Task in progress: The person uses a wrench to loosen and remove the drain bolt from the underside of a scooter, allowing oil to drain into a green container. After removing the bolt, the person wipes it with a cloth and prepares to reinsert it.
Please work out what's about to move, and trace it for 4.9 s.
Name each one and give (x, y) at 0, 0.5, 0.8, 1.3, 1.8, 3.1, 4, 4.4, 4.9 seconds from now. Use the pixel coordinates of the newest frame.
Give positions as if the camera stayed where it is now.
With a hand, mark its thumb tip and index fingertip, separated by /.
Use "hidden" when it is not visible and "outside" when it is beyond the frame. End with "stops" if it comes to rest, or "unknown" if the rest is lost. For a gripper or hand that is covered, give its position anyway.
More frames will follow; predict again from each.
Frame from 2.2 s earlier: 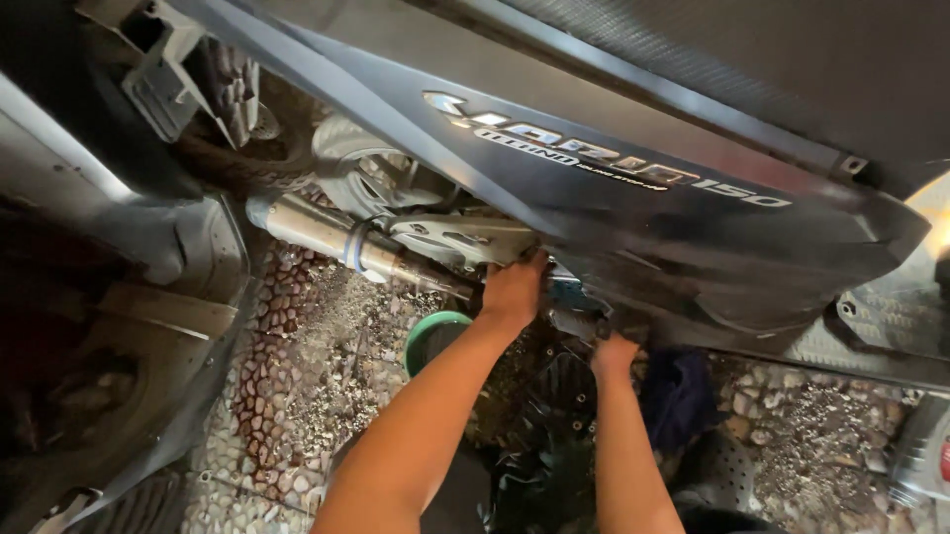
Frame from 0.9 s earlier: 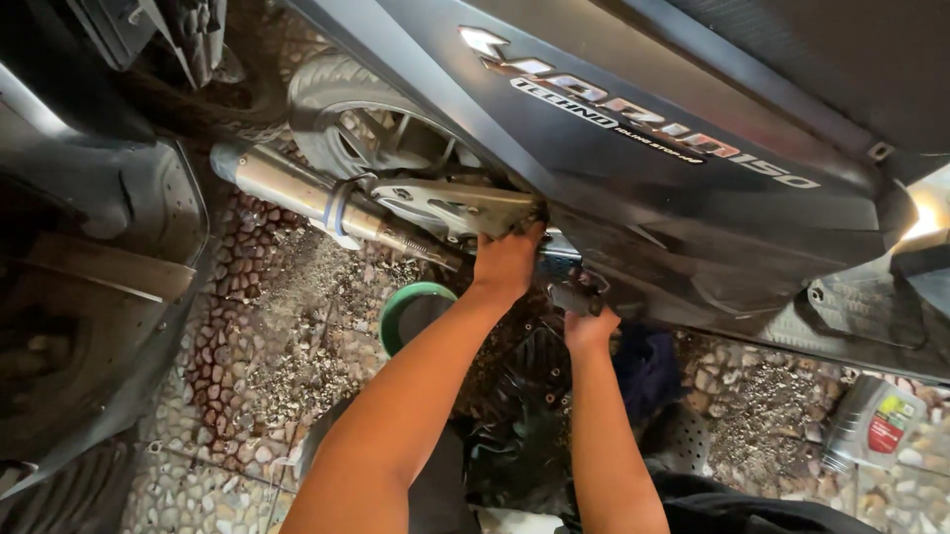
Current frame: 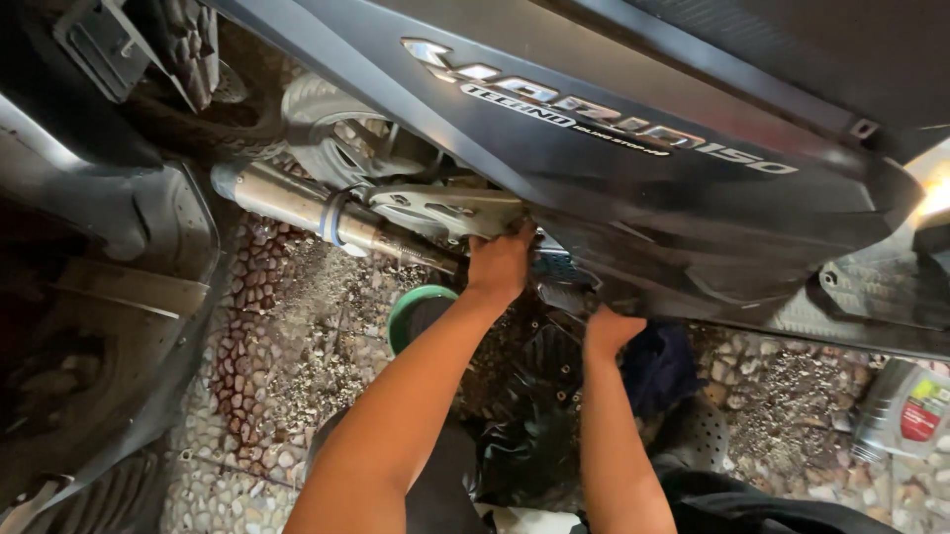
right hand: (609, 284)/(628, 273) (617, 276)/(599, 267) (619, 275)/(597, 264) (611, 284)/(628, 275) (619, 275)/(599, 265) (618, 268)/(592, 258) (616, 285)/(623, 275) (618, 272)/(589, 261) (613, 267)/(589, 260)

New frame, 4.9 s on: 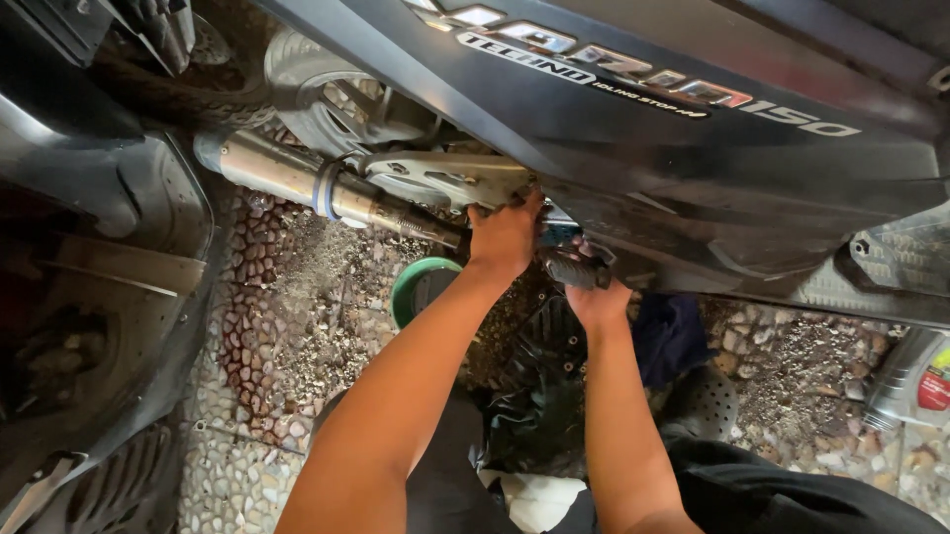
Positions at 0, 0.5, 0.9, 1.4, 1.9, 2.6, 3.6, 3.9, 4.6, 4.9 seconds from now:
right hand: (626, 244)/(600, 236) (637, 247)/(610, 231) (627, 247)/(600, 236) (634, 248)/(608, 239) (638, 250)/(608, 235) (620, 264)/(602, 248) (634, 253)/(605, 241) (633, 251)/(607, 240) (626, 258)/(597, 239) (624, 258)/(599, 239)

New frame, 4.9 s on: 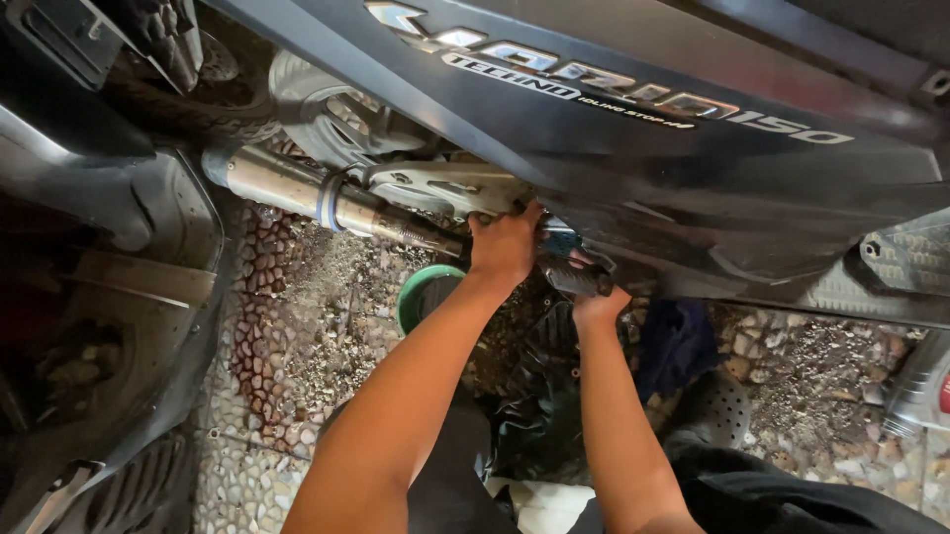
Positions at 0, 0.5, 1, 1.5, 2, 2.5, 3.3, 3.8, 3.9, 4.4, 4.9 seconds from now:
right hand: (630, 258)/(605, 239) (637, 254)/(610, 236) (639, 248)/(607, 226) (643, 247)/(619, 231) (629, 256)/(629, 244) (623, 256)/(623, 242) (619, 254)/(619, 240) (617, 258)/(619, 246) (623, 262)/(622, 250) (628, 256)/(606, 239) (621, 256)/(652, 249)

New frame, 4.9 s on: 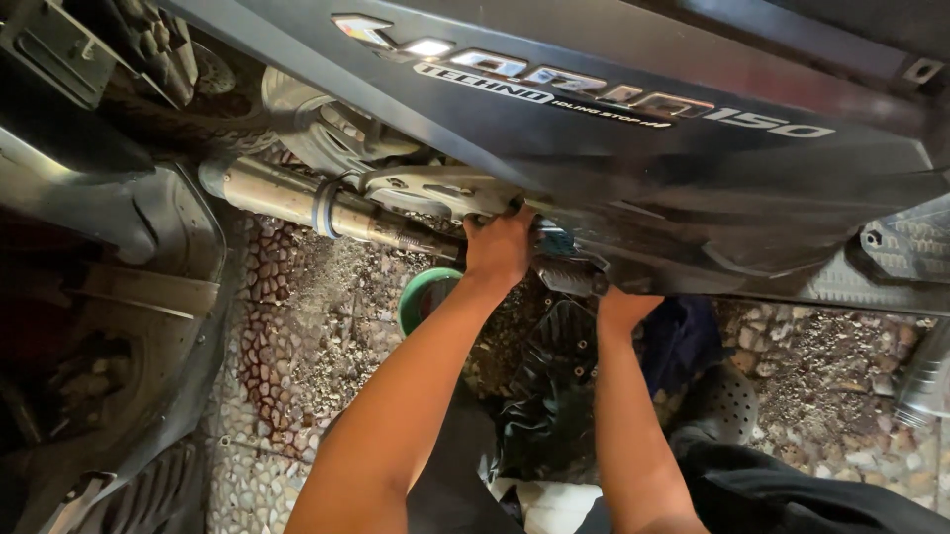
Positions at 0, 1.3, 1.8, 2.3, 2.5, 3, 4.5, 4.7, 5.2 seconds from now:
right hand: (621, 258)/(652, 250) (618, 262)/(615, 251) (613, 266)/(639, 259) (632, 263)/(609, 244) (631, 258)/(604, 237) (632, 252)/(600, 238) (613, 269)/(611, 246) (621, 257)/(638, 252) (633, 255)/(605, 229)

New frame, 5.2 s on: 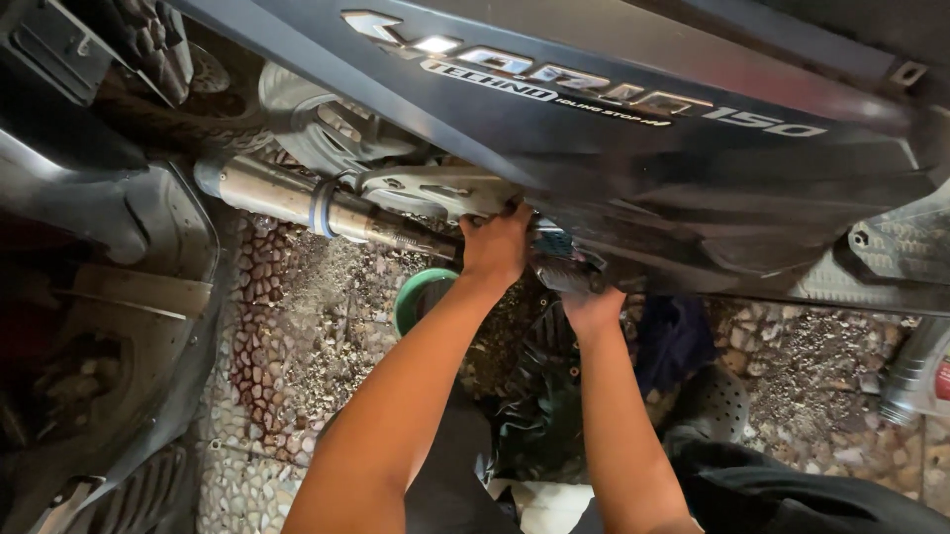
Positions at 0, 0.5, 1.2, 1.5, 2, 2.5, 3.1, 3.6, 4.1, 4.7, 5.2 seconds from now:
small metal wrench: hidden hidden hidden hidden hidden hidden (582, 343) (575, 395) hidden hidden hidden
left hand: (515, 242)/(527, 204) (521, 242)/(526, 205) (526, 232)/(522, 209) (522, 239)/(526, 198) (525, 236)/(527, 199) (530, 238)/(524, 194) (528, 247)/(524, 205) (511, 250)/(513, 195) (529, 247)/(525, 189) stops
right hand: (627, 252)/(599, 227) (626, 245)/(597, 231) (616, 256)/(623, 247) (620, 252)/(601, 243) (611, 265)/(601, 247) (631, 266)/(639, 252) (582, 340)/(581, 345) (615, 300)/(631, 289) (650, 255)/(646, 227) (658, 264)/(652, 231) (664, 264)/(648, 225)

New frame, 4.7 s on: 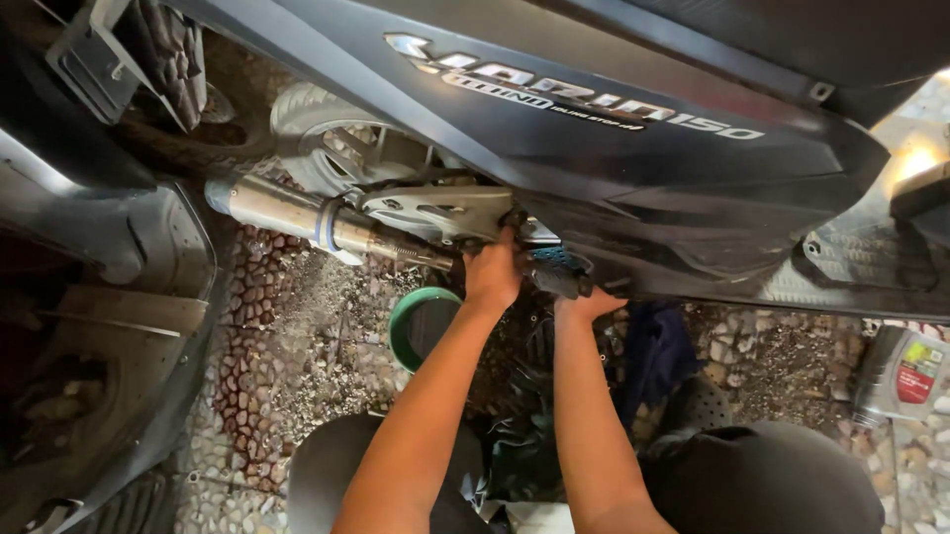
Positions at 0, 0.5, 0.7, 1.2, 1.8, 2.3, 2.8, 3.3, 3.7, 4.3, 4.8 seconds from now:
small dark drain bolt: hidden hidden hidden hidden hidden hidden hidden hidden hidden (584, 356) (613, 356)
left hand: (524, 260)/(511, 238) (524, 260)/(512, 236) (525, 259)/(512, 235) (525, 259)/(511, 233) (526, 258)/(514, 235) (527, 260)/(512, 236) (526, 262)/(513, 232) (525, 263)/(514, 232) (523, 268)/(514, 233) (532, 260)/(526, 221) (531, 250)/(538, 227)
right hand: (630, 277)/(623, 250) (635, 276)/(620, 244) (627, 276)/(612, 249) (630, 277)/(615, 245) (632, 274)/(620, 245) (631, 274)/(620, 242) (636, 280)/(620, 246) (627, 276)/(617, 248) (620, 276)/(619, 252) (580, 347)/(577, 349) (603, 349)/(605, 352)

